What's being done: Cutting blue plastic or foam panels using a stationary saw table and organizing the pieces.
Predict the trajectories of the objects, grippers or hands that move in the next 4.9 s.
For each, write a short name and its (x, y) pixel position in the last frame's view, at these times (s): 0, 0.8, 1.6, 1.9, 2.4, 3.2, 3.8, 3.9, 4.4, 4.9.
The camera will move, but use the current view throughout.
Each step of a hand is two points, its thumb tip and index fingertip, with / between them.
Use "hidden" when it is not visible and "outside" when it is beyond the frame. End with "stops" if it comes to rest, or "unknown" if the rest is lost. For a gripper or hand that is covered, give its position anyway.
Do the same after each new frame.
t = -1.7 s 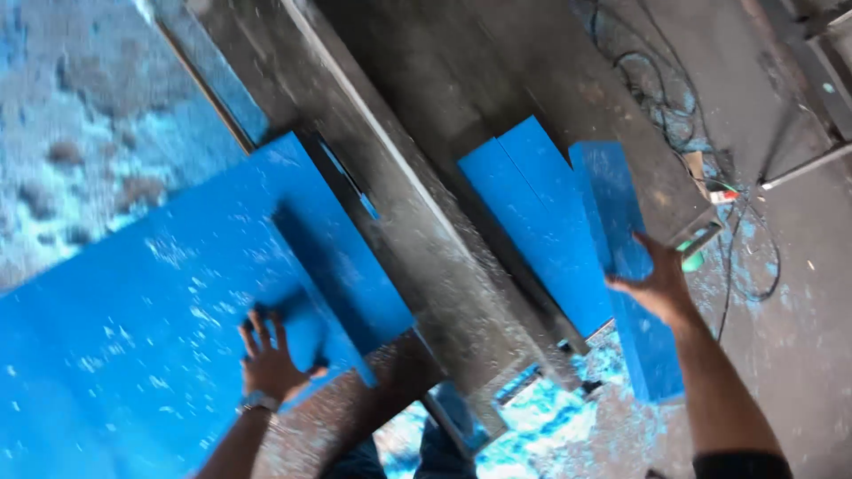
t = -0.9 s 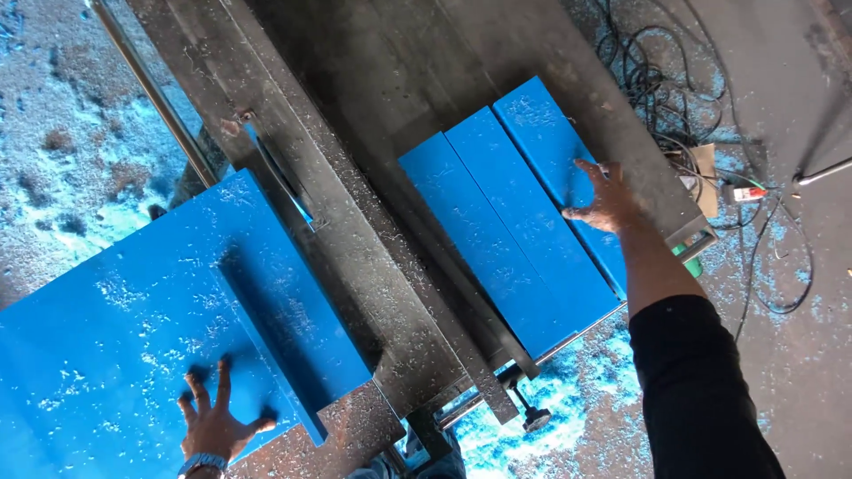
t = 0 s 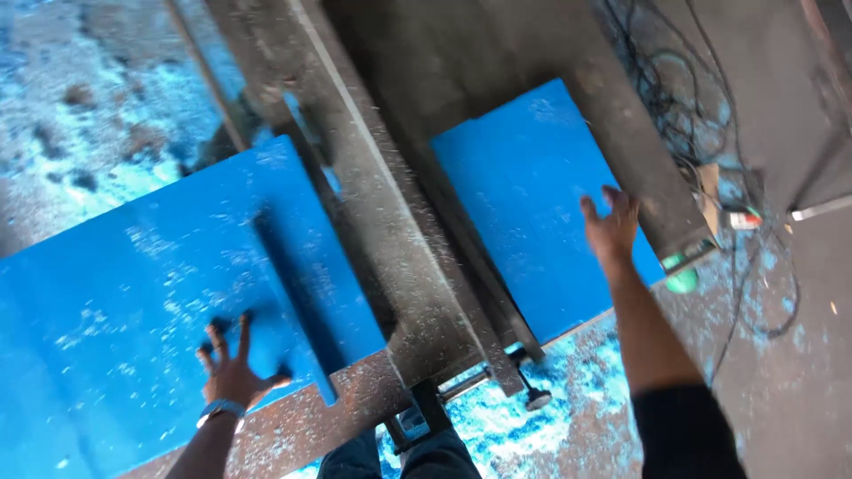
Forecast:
large blue plastic panel: (153, 313) (169, 355) (166, 379) (157, 388) (186, 372) (230, 362) (216, 361) (224, 352) (216, 360) (242, 345)
left hand: (292, 379)/(244, 319) (243, 392)/(217, 370) (218, 442)/(142, 417) (207, 445)/(140, 419) (17, 473)/outside (65, 451)/(33, 461) (225, 409)/(157, 404) (235, 413)/(167, 403) (197, 425)/(150, 414) (63, 430)/(47, 440)
right hand: (580, 202)/(599, 191) (363, 381)/(411, 362) (375, 399)/(418, 381) (378, 399)/(422, 385) (401, 388)/(408, 427) (443, 382)/(446, 410) (355, 211)/(375, 185) (367, 221)/(385, 192) (467, 428)/(476, 422) (443, 365)/(436, 392)

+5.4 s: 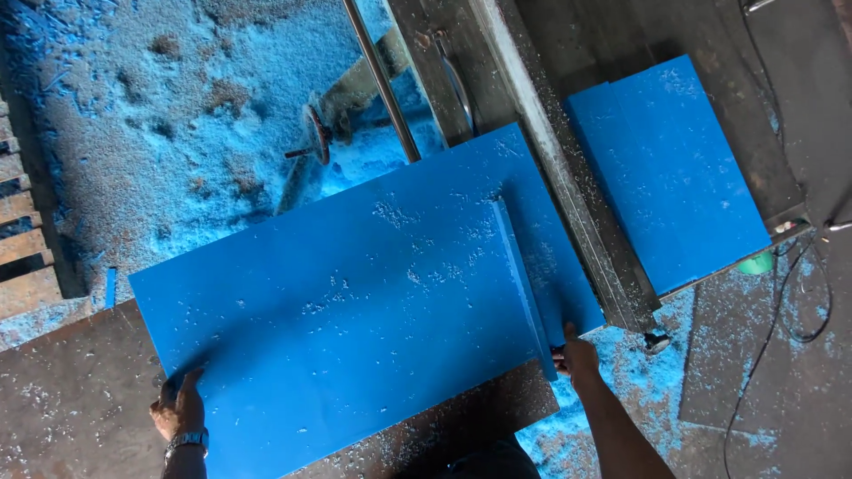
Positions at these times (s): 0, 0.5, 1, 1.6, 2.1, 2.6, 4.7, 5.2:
large blue plastic panel: (366, 303) (371, 301) (375, 302) (385, 303) (382, 300) (386, 293) (377, 285) (372, 269)
thin blue push stick: (524, 289) (524, 289) (530, 278) (599, 372) (690, 438) (693, 420) (646, 398) (658, 388)
rusty metal sliding saw table: (100, 406) (100, 406) (100, 406) (100, 406) (100, 406) (100, 406) outside outside
left hand: (194, 372)/(179, 378) (199, 365)/(182, 374) (223, 363)/(172, 380) (466, 388)/(431, 341) (462, 376)/(423, 335) (465, 378)/(425, 332) (455, 379)/(418, 327) (451, 361)/(411, 310)
right hand: (571, 325)/(557, 354) (575, 323)/(560, 349) (543, 338)/(568, 345) (600, 423)/(603, 423) outside (682, 468)/outside (652, 452)/(665, 461) (661, 440)/(674, 445)

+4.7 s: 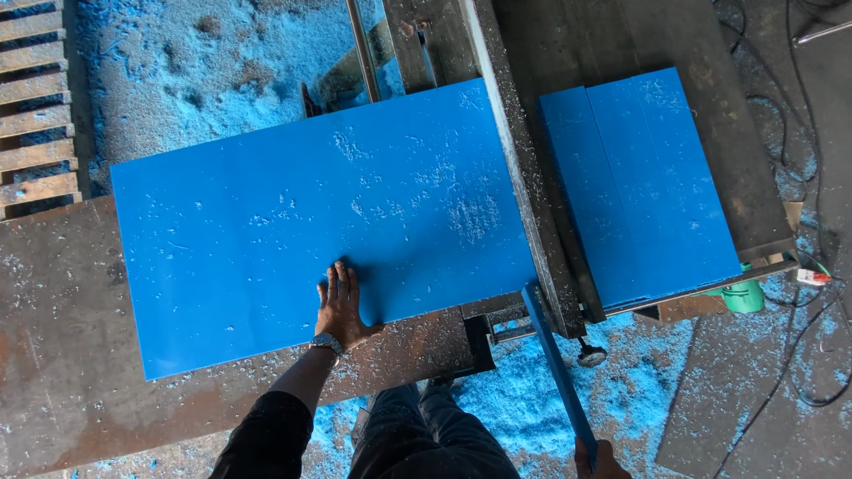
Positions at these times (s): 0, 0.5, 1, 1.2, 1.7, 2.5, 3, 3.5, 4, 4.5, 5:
large blue plastic panel: (319, 224) (317, 208) (313, 189) (312, 181) (300, 156) (284, 128) (251, 107) (228, 53) (226, 25) (214, 20) (223, 28)
thin blue push stick: (559, 373) (557, 354) (556, 330) (555, 317) (538, 285) (522, 248) (507, 215) (491, 137) (366, 111) (352, 118) (352, 118)
blue plastic strip: hidden hidden hidden hidden hidden hidden (417, 42) outside outside outside outside
rusty metal sliding saw table: (140, 392) (142, 380) (146, 362) (146, 355) (136, 328) (130, 289) (110, 262) (82, 185) (28, 64) outside (3, 11)
left hand: (383, 329)/(352, 270) (383, 312)/(349, 253) (384, 291)/(345, 235) (381, 282)/(344, 225) (368, 253)/(329, 200) (358, 222)/(317, 168) (344, 198)/(304, 148) (317, 154)/(276, 104) (312, 107)/(283, 64) (313, 107)/(280, 43) (322, 105)/(288, 48)
right hand: (575, 444)/(588, 456) (576, 425)/(589, 434) (574, 397)/(589, 412) (572, 382)/(587, 397) (548, 342)/(566, 355) (529, 290)/(544, 308) (512, 245)/(530, 259) (487, 144)/(502, 160) (349, 116)/(371, 99) (400, 12)/outside outside

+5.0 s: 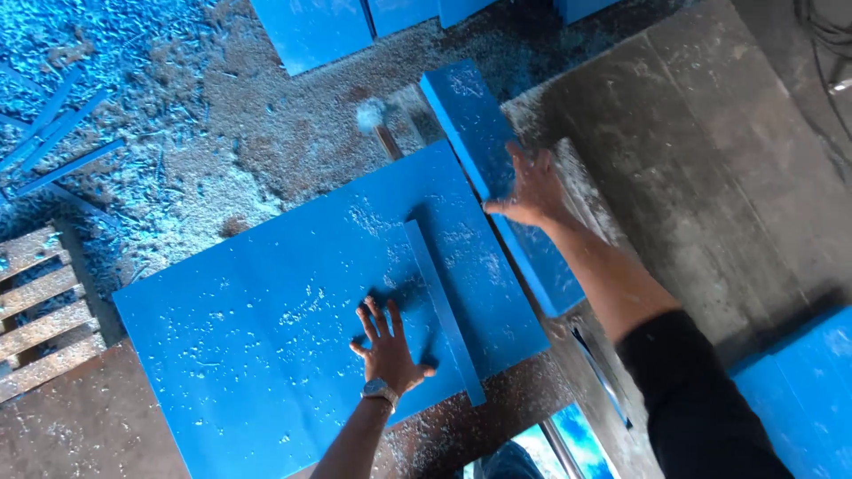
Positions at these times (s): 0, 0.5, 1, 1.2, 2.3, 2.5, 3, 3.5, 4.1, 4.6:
large blue plastic panel: (330, 326) (324, 317) (363, 342) (378, 370) outside outside outside stops
blue plastic strip: (506, 186) (661, 334) (827, 458) outside outside outside outside outside (827, 307) outside
rusty metal sliding saw table: (93, 426) (426, 426) (421, 455) (432, 472) outside outside outside stops
left hand: (443, 367)/(389, 303) (434, 368)/(386, 309) (450, 384)/(406, 322) (465, 408)/(424, 343) outside outside outside/(716, 443) outside/(715, 442) outside/(720, 445) outside/(723, 475)
right hand: (487, 207)/(511, 142) (628, 366)/(669, 289) (779, 459)/(847, 420) outside/(840, 444) outside outside outside (830, 318)/outside (825, 323)/(851, 291) (760, 459)/(781, 438)

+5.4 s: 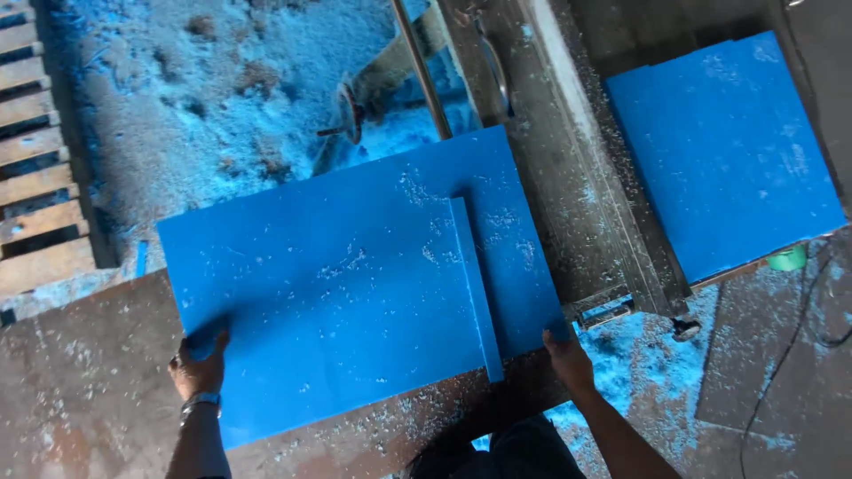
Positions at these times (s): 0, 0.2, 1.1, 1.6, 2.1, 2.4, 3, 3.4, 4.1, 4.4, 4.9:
large blue plastic panel: (362, 282) (359, 284) (391, 276) (380, 280) (416, 272) (430, 267) (426, 271) (432, 269) (414, 263) (422, 256) (427, 255)
thin blue push stick: (477, 289) (477, 289) (477, 289) (477, 289) (477, 289) (477, 289) (477, 289) (547, 266) (637, 368) (690, 400) (696, 396)
left hand: (226, 335)/(188, 340) (214, 317)/(186, 328) (263, 327)/(205, 335) (256, 323)/(208, 337) (258, 303)/(251, 301) (278, 299)/(260, 303) (282, 300)/(265, 300) (346, 313)/(295, 290) (478, 365)/(447, 324) (486, 363)/(455, 320) (493, 361)/(461, 319)
right hand: (544, 335)/(553, 345) (557, 354)/(544, 330) (542, 203)/(559, 189) (609, 345)/(627, 350) (603, 307)/(589, 338) (618, 303)/(597, 338) (614, 300)/(596, 329) (538, 344)/(574, 328) (653, 445)/(650, 444) (705, 475)/outside (706, 461)/(723, 474)

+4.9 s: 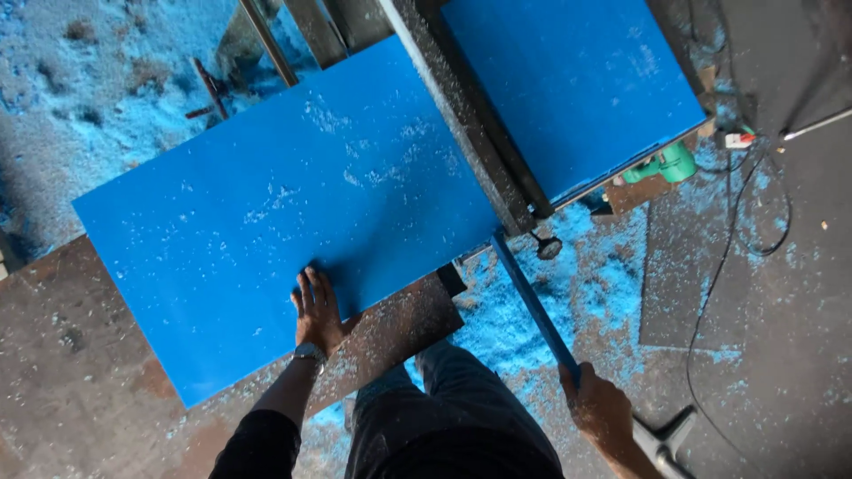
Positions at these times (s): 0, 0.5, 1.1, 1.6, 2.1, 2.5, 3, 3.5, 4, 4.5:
large blue plastic panel: (290, 217) (300, 212) (293, 205) (289, 193) (275, 174) (260, 158) (250, 141) (236, 129) (194, 107) (173, 101)
thin blue push stick: (537, 313) (542, 305) (539, 296) (532, 285) (521, 260) (503, 236) (482, 210) (466, 188) (438, 145) (415, 111)
blue plastic strip: hidden hidden hidden hidden hidden hidden hidden hidden (325, 3) outside
rusty metal sliding saw table: (106, 379) (109, 412) (109, 413) (109, 402) (110, 382) (110, 360) (94, 333) (78, 315) (53, 274) (9, 262)
left hand: (363, 311)/(320, 273) (366, 305)/(325, 267) (362, 296)/(319, 259) (358, 285)/(314, 249) (347, 265)/(302, 229) (334, 250)/(289, 212) (320, 228)/(276, 190) (309, 211)/(260, 175) (284, 183)/(235, 145) (263, 171)/(216, 133)
right hand: (563, 375)/(583, 387) (565, 369)/(583, 380) (562, 360)/(581, 369) (557, 347)/(574, 359) (547, 320)/(561, 332) (529, 297)/(546, 313) (511, 271)/(529, 285) (495, 245)/(513, 254) (468, 203)/(487, 216) (445, 165)/(469, 181)

